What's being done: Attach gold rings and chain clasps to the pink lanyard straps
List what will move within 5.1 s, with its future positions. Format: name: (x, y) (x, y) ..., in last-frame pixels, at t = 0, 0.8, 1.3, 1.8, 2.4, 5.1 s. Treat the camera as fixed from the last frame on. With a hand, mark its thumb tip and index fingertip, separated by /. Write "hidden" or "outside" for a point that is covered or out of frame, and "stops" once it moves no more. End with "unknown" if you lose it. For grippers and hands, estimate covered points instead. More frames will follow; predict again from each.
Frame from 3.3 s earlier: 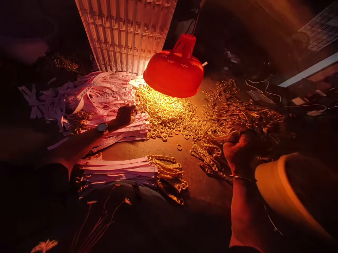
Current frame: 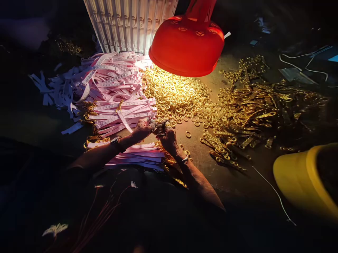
pink lanyard strap: (127, 136) (130, 133) (128, 135) (130, 135) (141, 132) hidden
gold chain clasp: (164, 129) (163, 122) (172, 138) (165, 125) (163, 133) hidden
left hand: (157, 127)/(155, 129) (157, 124)/(153, 128) (160, 120)/(154, 126) (161, 123)/(156, 126) (157, 129)/(151, 133) (145, 114)/(147, 108)
right hand: (158, 125)/(158, 129) (159, 119)/(161, 121) (167, 117)/(167, 121) (161, 119)/(162, 125) (152, 137)/(157, 135) (209, 135)/(206, 134)

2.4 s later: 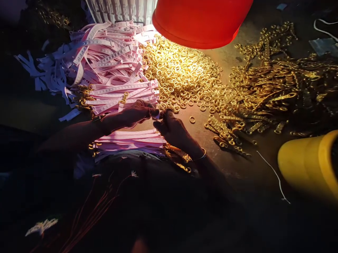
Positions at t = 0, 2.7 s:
left hand: (159, 113)/(152, 117) (146, 97)/(148, 90)
right hand: (154, 122)/(159, 120) (216, 118)/(213, 118)

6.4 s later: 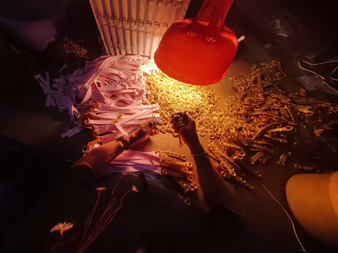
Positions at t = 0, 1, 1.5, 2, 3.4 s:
pink lanyard strap: (130, 134) (136, 131) (128, 158) (125, 163) (114, 158)
gold chain clasp: (180, 135) (166, 128) (160, 161) (152, 168) (165, 165)
gold ring: (173, 118) (160, 126) (154, 160) (147, 166) hidden
left hand: (161, 119)/(159, 125) (158, 130)/(151, 135) (153, 165)/(147, 168) (153, 171)/(144, 172) (115, 127)/(120, 121)
right hand: (176, 114)/(176, 118) (154, 129)/(157, 128) (148, 165)/(153, 163) (141, 171)/(147, 173) (131, 165)/(132, 160)

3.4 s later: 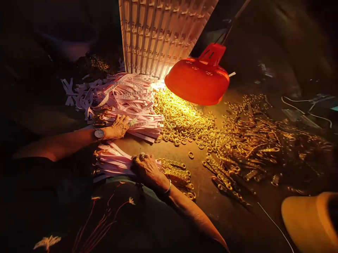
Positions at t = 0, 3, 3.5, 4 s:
pink lanyard strap: (132, 130) hidden hidden (137, 141)
gold chain clasp: hidden hidden (189, 111) (175, 136)
gold ring: hidden hidden (186, 104) (170, 133)

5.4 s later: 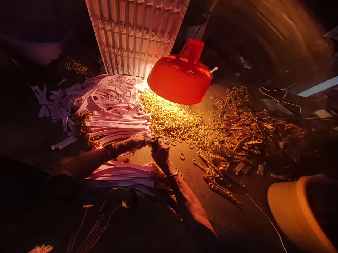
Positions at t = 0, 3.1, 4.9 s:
left hand: (147, 143)/(144, 144) (156, 139)/(153, 141) (149, 138)/(147, 138)
right hand: (154, 142)/(152, 141) (161, 130)/(163, 136) unknown

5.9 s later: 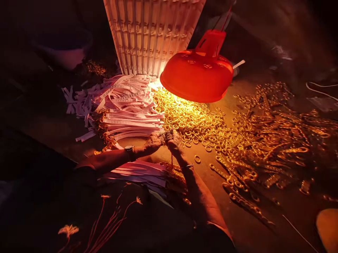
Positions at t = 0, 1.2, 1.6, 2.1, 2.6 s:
pink lanyard strap: (138, 147) (132, 171) (127, 176) (133, 160) (136, 162)
gold chain clasp: (172, 154) (164, 180) (158, 185) (164, 165) (176, 174)
gold ring: (165, 136) (158, 176) (152, 181) (159, 162) (162, 169)
left hand: (168, 139)/(167, 140) (156, 179)/(153, 185) (156, 184)/(150, 189) (162, 163)/(151, 167) unknown
right hand: (173, 152)/(171, 149) (153, 179)/(153, 178) (145, 187)/(150, 187) (152, 169)/(156, 161) (157, 173)/(161, 173)

